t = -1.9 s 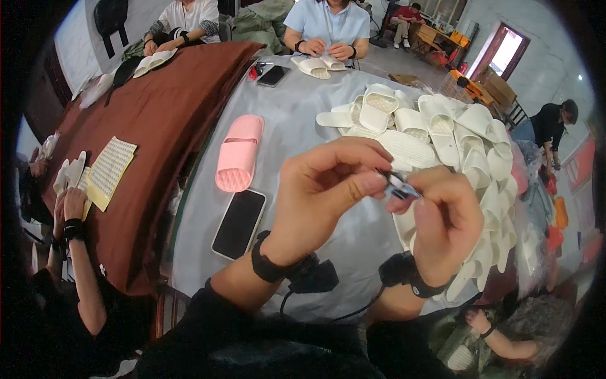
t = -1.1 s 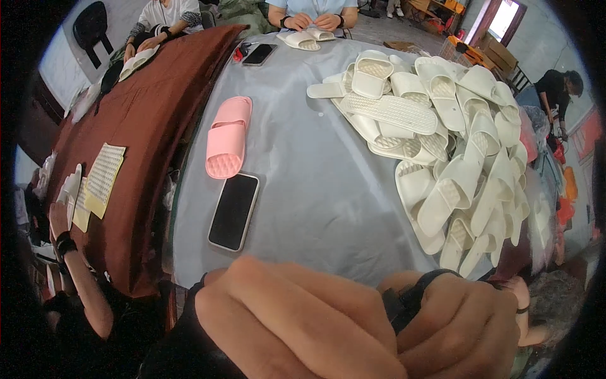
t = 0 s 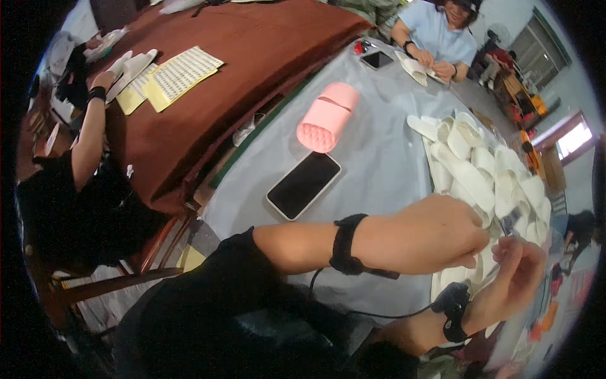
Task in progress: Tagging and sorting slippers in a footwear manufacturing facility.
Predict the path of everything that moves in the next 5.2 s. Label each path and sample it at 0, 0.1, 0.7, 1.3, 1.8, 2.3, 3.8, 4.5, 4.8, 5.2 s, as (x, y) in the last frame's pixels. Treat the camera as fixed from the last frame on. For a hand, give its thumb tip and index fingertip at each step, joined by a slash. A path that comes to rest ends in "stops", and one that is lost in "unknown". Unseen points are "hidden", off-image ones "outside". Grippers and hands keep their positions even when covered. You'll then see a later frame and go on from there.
small dark wrapper: (509, 222) (505, 240) hidden hidden hidden hidden hidden hidden hidden hidden
pink slipper: (324, 124) (324, 124) (324, 124) (334, 125) (367, 115) (418, 223) (341, 233) (347, 209) stops
pink slipper: (338, 99) (338, 99) (338, 99) (341, 94) (395, 87) (475, 224) (386, 219) (387, 222) stops
left hand: (466, 267)/(468, 247) (447, 276)/(456, 254) (403, 242)/(430, 207) (352, 137)/(341, 102) (374, 125)/(366, 96) (377, 224)/(403, 210) (365, 218)/(381, 184) (375, 206)/(398, 180) (380, 203)/(403, 185) (378, 201)/(401, 182)
right hand: (518, 243)/(516, 247) (506, 260)/(504, 263) (397, 353)/(403, 349) (402, 287)/(406, 277) (430, 223)/(441, 203) (490, 232)/(491, 223) (393, 234)/(409, 210) (392, 251)/(410, 218) (399, 261)/(420, 243) (454, 333)/(457, 331)

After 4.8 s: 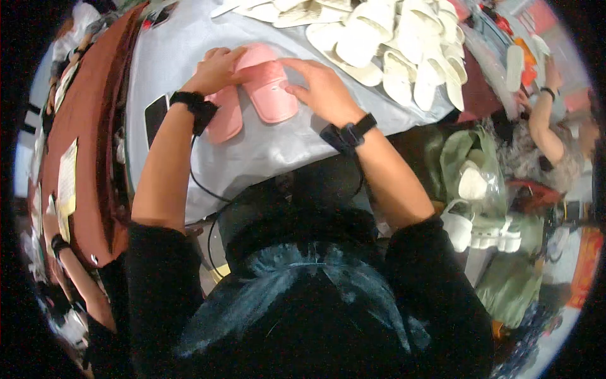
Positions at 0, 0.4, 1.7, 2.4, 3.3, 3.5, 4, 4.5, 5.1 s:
pink slipper: (223, 109) (226, 109) (213, 97) stops
thin plastic tag loop: hidden (439, 106) (414, 204) (260, 132) (258, 104) (257, 102) (283, 105) (287, 107) (292, 110)
left hand: (245, 77)/(247, 50) (245, 78)/(245, 50) (402, 181)/(398, 173) (232, 176)/(222, 177) (258, 139)/(251, 133) (270, 133)/(262, 127) (287, 124)/(282, 113) (305, 115)/(298, 110) (283, 117)/(273, 117)
right hand: (292, 89)/(288, 60) (436, 103)/(439, 100) (425, 238)/(428, 238) (289, 98)/(287, 92) (273, 87)/(261, 84) (276, 96)/(260, 92) (297, 107)/(282, 99) (312, 107)/(299, 100) (303, 112)/(299, 103)

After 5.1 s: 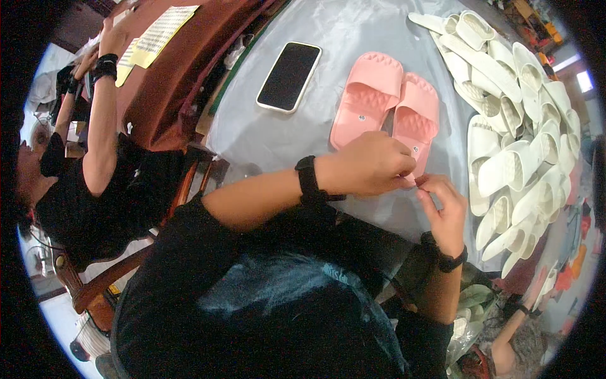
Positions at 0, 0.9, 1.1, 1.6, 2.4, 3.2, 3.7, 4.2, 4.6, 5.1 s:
thin plastic tag loop: (415, 183) (411, 166) (396, 136) hidden hidden (407, 68) (427, 71) (428, 77) (411, 74) (403, 68)
left hand: (404, 181)/(396, 173) (398, 175)/(400, 166) (376, 136)/(381, 130) (369, 50)/(365, 36) (411, 71)/(408, 71) (403, 56)/(408, 50) (421, 60)/(422, 60) (424, 72)/(424, 73) (406, 72)/(406, 74) (393, 65)/(392, 67)
right hand: (419, 192)/(424, 183) (419, 176)/(420, 169) (415, 151)/(414, 143) (409, 139)/(406, 126) (398, 140)/(400, 137) (414, 69)/(413, 67) (444, 70)/(441, 70) (439, 73)/(437, 69) (420, 69)/(417, 66) (416, 68)/(413, 70)

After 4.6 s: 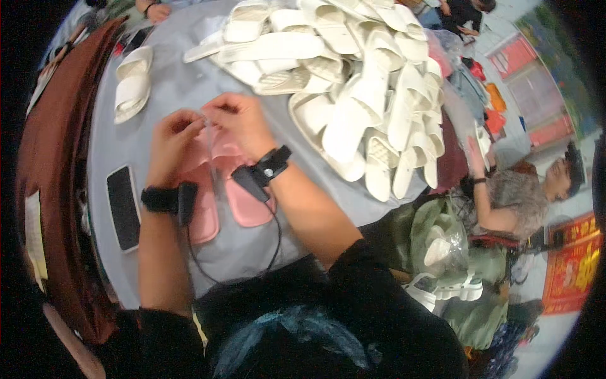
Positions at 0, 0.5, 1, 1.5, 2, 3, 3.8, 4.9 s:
left hand: (201, 123)/(203, 123) (191, 123)/(192, 125) (190, 127)/(192, 125) (202, 124)/(204, 124) (195, 123)/(196, 125) (202, 124)/(200, 124) (214, 118)/(213, 119) (207, 114)/(209, 112)
right hand: (207, 112)/(205, 110) (203, 115)/(203, 118) (199, 121)/(200, 117) (211, 115)/(207, 116) (205, 116)/(204, 119) (204, 121)/(206, 120) (217, 115)/(218, 114) (216, 103)/(218, 101)

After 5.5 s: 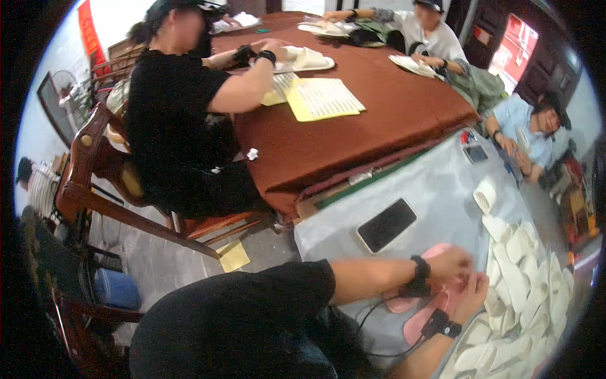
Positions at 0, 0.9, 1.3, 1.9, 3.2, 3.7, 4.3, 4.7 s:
pink slipper: (417, 284) (417, 284) (417, 284) (417, 284) (535, 356) (523, 378) hidden hidden
left hand: (467, 274)/(465, 273) (470, 272)/(467, 273) (461, 266)/(459, 266) (461, 265)/(459, 267) (458, 268)/(467, 267) (453, 272)/(459, 272) (445, 262)/(450, 263) (456, 255)/(459, 253)
right hand: (474, 275)/(475, 277) (474, 276)/(475, 277) (468, 271)/(470, 268) (467, 269)/(467, 267) (521, 365)/(531, 358) unknown

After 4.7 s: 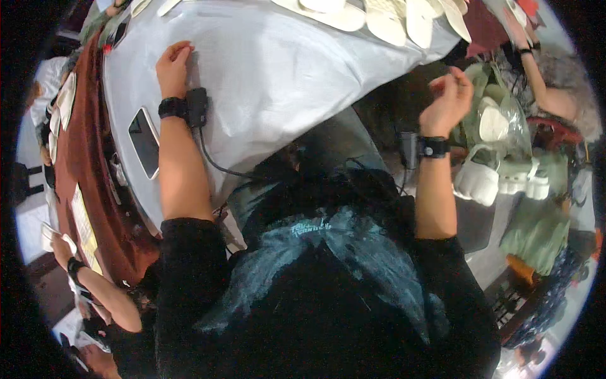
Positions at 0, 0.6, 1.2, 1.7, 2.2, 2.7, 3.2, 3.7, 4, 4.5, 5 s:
black thermos bottle: hidden hidden hidden hidden hidden (382, 166) (264, 174) (257, 134) (249, 131) (235, 148) (270, 185)
black thermos lid: hidden hidden hidden hidden hidden (480, 158) (256, 194) (234, 121) (277, 84) (208, 140) outside
left hand: (188, 48)/(189, 43) (141, 69)/(163, 70) (158, 68)/(177, 75) (174, 58)/(191, 67) (282, 35)/(273, 7) (375, 217)/(413, 94) (277, 222)/(276, 158) (278, 168)/(246, 116) (267, 164)/(234, 117) (253, 178)/(232, 127) (262, 243)/(287, 161)
right hand: (448, 76)/(451, 70) (346, 106)/(358, 95) (321, 96)/(332, 86) (309, 102)/(315, 88) (416, 126)/(430, 114) (414, 230)/(472, 119) (286, 232)/(216, 170) (261, 185)/(215, 99) (266, 180)/(195, 149) (248, 138)/(207, 174) outside

